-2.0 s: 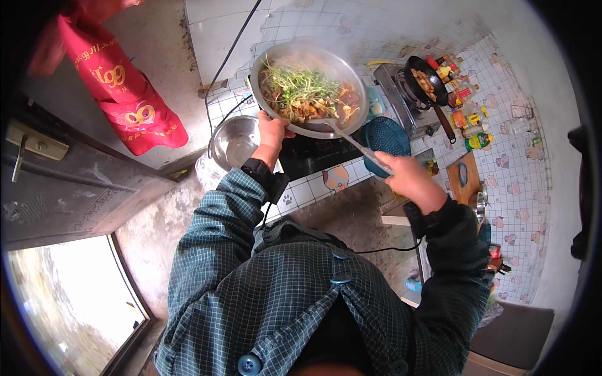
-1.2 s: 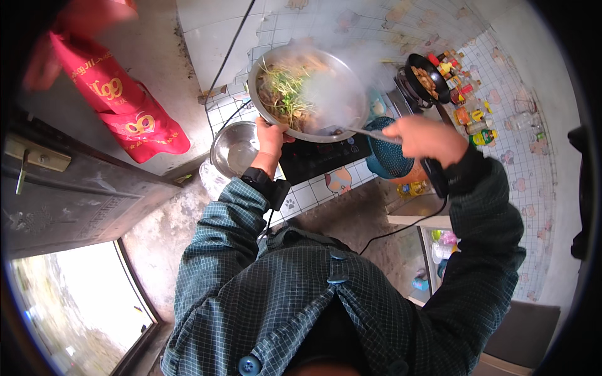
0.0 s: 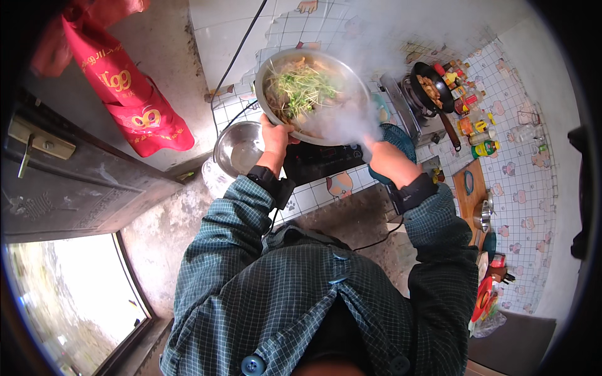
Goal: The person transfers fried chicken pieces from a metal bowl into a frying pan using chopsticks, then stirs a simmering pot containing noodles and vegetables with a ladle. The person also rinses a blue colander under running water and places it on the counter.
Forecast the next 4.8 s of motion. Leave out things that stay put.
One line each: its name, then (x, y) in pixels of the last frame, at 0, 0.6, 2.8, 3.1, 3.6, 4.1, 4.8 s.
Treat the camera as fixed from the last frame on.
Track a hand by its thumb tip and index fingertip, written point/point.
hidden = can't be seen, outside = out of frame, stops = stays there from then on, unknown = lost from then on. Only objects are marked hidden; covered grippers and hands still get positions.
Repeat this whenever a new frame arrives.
long metal ladle: (346, 133) (340, 137) (358, 132) (364, 133) (339, 134) (356, 140) (380, 132)
left hand: (291, 127)/(275, 113) (291, 127)/(278, 115) (290, 130)/(274, 119) (288, 132)/(271, 122) (292, 131)/(280, 119) (290, 132)/(277, 117) (315, 134)/(311, 130)
right hand: (376, 154)/(366, 139) (376, 167)/(357, 142) (378, 174)/(370, 147) (377, 168)/(373, 144) (353, 181)/(353, 150) (376, 188)/(373, 157) (402, 190)/(400, 160)

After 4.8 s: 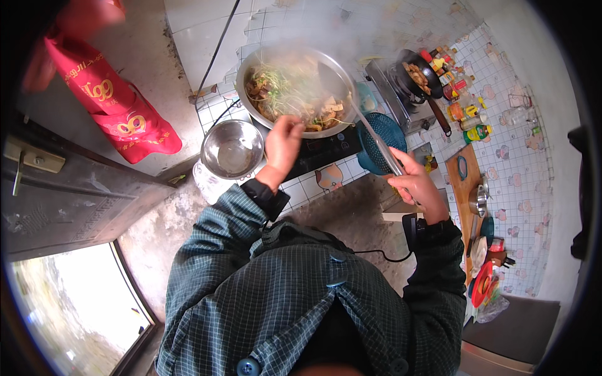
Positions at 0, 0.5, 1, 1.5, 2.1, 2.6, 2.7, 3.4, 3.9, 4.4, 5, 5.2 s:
long metal ladle: (364, 120) (374, 118) (337, 104) (328, 95) (334, 100) (342, 110) (342, 110) (322, 89) (329, 113) (338, 109) (326, 117) (330, 120)
left hand: (298, 127)/(293, 124) (329, 119)/(327, 119) (314, 118)/(314, 117) (315, 118)/(314, 118) (311, 118)/(312, 118) (297, 114)/(297, 106) (291, 111)/(289, 105) (279, 137)/(272, 141) (280, 140)/(274, 139) (281, 141)/(277, 139) (277, 128)/(270, 130) (277, 129)/(270, 130)
right hand: (390, 178)/(386, 147) (401, 176)/(397, 146) (364, 149)/(365, 126) (333, 118)/(328, 112) (349, 99)/(344, 101) (408, 197)/(406, 192) (409, 188)/(408, 183) (344, 125)/(343, 112) (363, 153)/(361, 136) (353, 143)/(350, 130) (357, 156)/(355, 140) (360, 155)/(358, 140)

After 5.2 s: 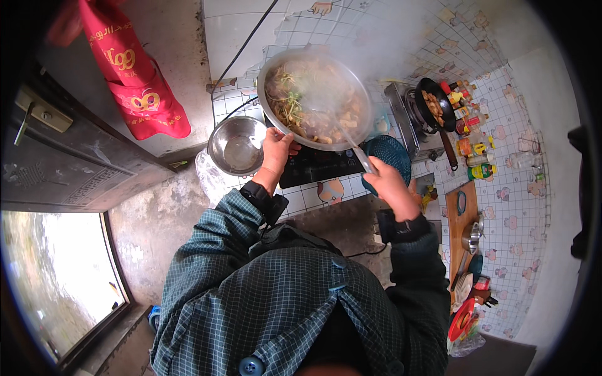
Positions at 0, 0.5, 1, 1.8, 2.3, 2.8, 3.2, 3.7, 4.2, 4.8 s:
long metal ladle: (345, 136) (339, 132) (363, 131) (332, 150) (349, 150) (337, 146) (331, 135) (334, 128) (337, 121) (339, 126)
right hand: (368, 176)/(369, 161) (374, 181)/(375, 159) (383, 181)/(386, 162) (339, 175)/(335, 172) (351, 176)/(349, 175) (351, 187)/(347, 174) (349, 182)/(354, 166) (352, 173)/(357, 156) (354, 166)/(359, 148) (366, 170)/(368, 154)

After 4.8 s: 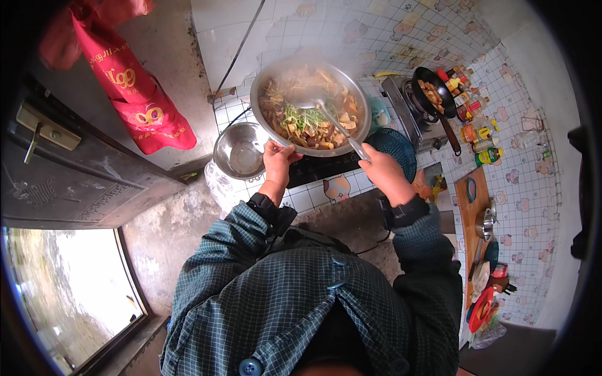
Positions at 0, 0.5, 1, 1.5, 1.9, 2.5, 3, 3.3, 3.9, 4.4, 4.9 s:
long metal ladle: (335, 122) (342, 135) (349, 142) (339, 142) (340, 138) (336, 143) (335, 136) (344, 146) (352, 133) (334, 131) (350, 127)
right hand: (365, 162)/(367, 146) (365, 172)/(366, 158) (378, 188)/(378, 171) (369, 191)/(372, 172) (367, 184)/(371, 166) (354, 177)/(351, 165) (355, 170)/(355, 160) (375, 186)/(373, 176) (378, 175)/(379, 161) (360, 172)/(363, 155) (368, 167)/(370, 153)

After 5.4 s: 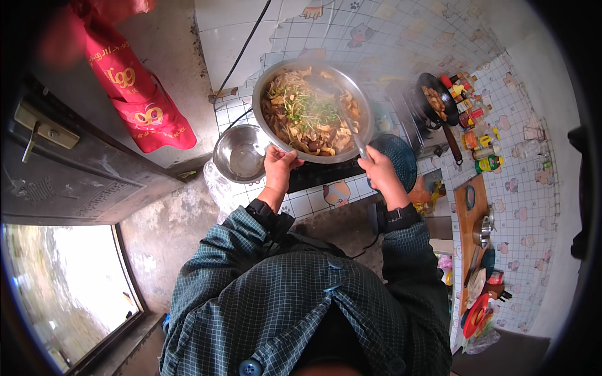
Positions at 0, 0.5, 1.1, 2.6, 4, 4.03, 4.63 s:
long metal ladle: (350, 124) (347, 119) (334, 113) (330, 156) (401, 146) (401, 146) (363, 124)
left hand: (295, 151)/(287, 149) (295, 152)/(288, 149) (295, 151)/(288, 148) (293, 151)/(285, 150) (296, 151)/(288, 149) (296, 151)/(288, 149) (276, 158)/(275, 160)
right hand: (361, 161)/(362, 149) (355, 148)/(351, 142) (348, 145)/(349, 137) (366, 198)/(367, 176) (451, 184)/(450, 174) (451, 183)/(451, 173) (392, 167)/(395, 155)

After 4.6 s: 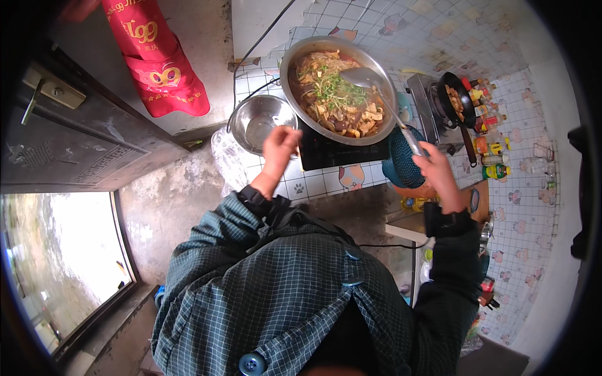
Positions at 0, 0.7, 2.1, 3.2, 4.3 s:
long metal ladle: (390, 111) (356, 130) hidden hidden hidden
small steel bowl: (262, 125) (250, 133) (235, 353) outside outside
blue plastic colander: (406, 158) (406, 158) (267, 266) (159, 372) outside
left hand: (298, 133)/(295, 135) (232, 154)/(233, 148) (247, 363)/(246, 366) outside outside
right hand: (415, 158)/(417, 146) (385, 161)/(382, 166) (286, 268)/(288, 249) (158, 373)/(147, 363) outside

